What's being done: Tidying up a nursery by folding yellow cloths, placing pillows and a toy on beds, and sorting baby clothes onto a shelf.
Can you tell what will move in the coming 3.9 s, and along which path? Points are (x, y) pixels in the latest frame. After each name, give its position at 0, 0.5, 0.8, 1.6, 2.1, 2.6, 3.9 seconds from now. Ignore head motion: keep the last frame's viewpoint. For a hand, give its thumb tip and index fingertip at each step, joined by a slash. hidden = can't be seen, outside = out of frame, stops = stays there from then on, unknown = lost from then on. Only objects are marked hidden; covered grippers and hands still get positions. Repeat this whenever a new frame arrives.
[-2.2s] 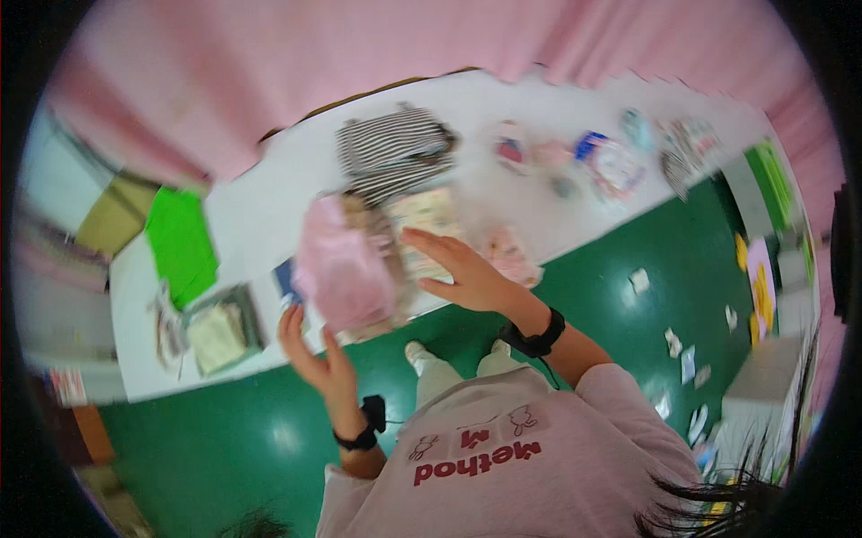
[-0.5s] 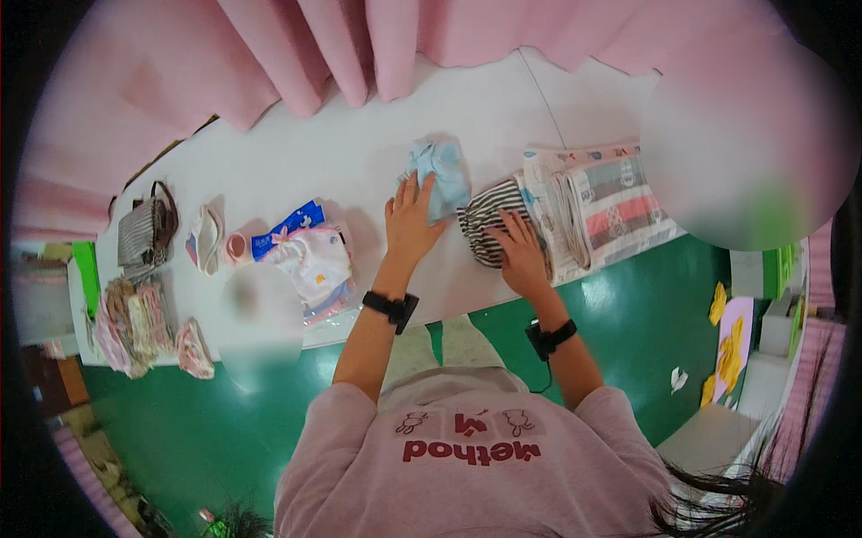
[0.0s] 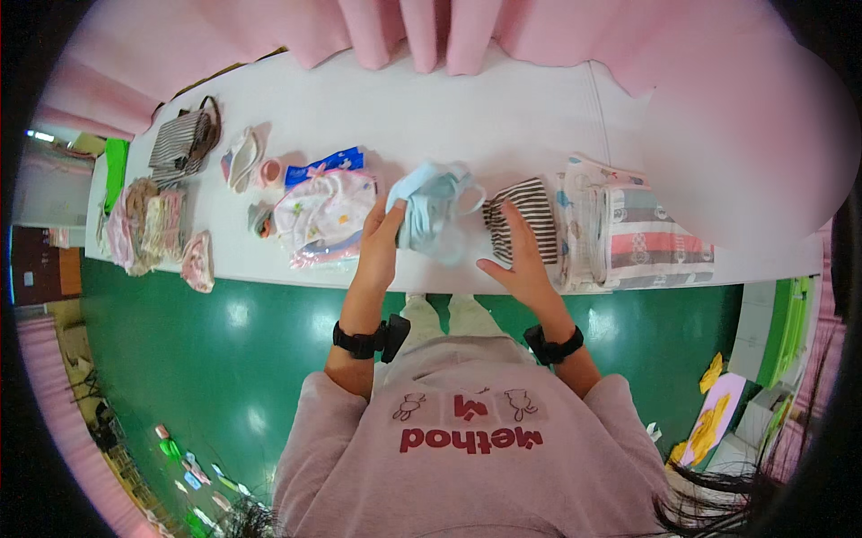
light blue baby garment: (434, 208) (411, 279) (422, 279) (415, 240) (411, 242) (389, 243) (447, 218)
left hand: (402, 199)/(407, 192) (367, 247)/(384, 234) (412, 270)/(413, 228) (339, 207)/(341, 184) (317, 209)/(320, 210) (296, 199)/(310, 206) (379, 192)/(370, 188)
right hand: (481, 263)/(507, 206) (453, 246)/(441, 236) (434, 255)/(433, 248) (501, 218)/(504, 196) (528, 198)/(538, 188) (514, 233)/(513, 223) (514, 182)/(523, 176)

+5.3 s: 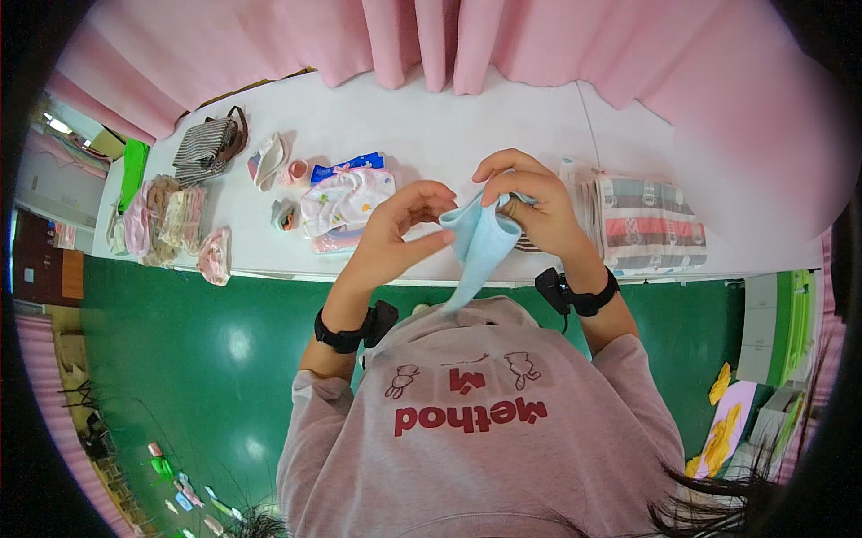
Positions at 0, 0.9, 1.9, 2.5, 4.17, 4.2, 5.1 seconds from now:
light blue baby garment: (480, 239) (474, 219) (451, 248) (437, 217) (178, 217) (178, 218) (180, 207)
left hand: (452, 228)/(450, 212) (447, 205)/(444, 166) (456, 313)/(462, 301) (448, 268)/(439, 227) (176, 239)/(165, 234) (178, 241)/(165, 235) (208, 412)/(205, 408)
right hand: (499, 207)/(486, 201) (493, 194)/(489, 167) (508, 284)/(492, 276) (465, 271)/(452, 235) (186, 203)/(181, 188) (188, 207)/(183, 194) (211, 229)/(209, 222)

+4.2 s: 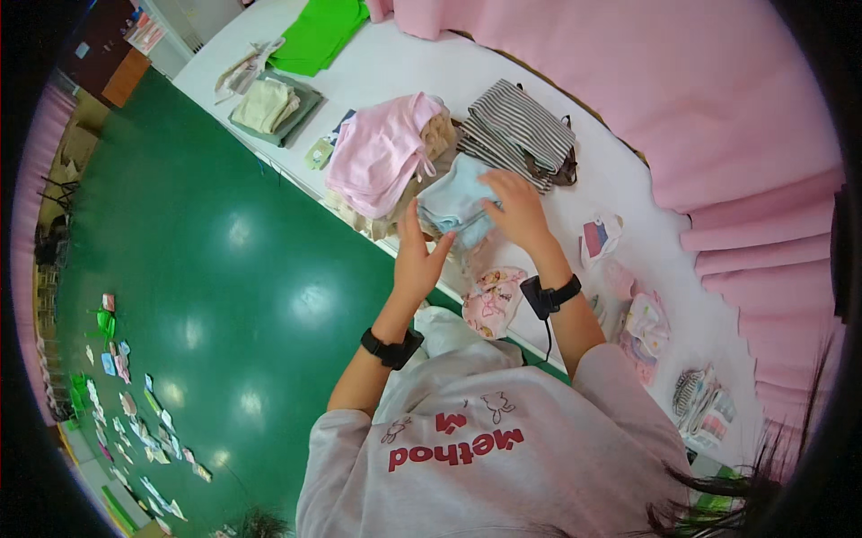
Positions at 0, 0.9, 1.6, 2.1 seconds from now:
light blue baby garment: (457, 198) (471, 188) hidden hidden
left hand: (449, 237)/(416, 203) (329, 435)/(323, 427) (356, 523)/(357, 520) (412, 508)/(414, 503)
right hand: (488, 202)/(489, 176) (506, 258)/(503, 244) (259, 371)/(260, 370) (249, 498)/(249, 497)

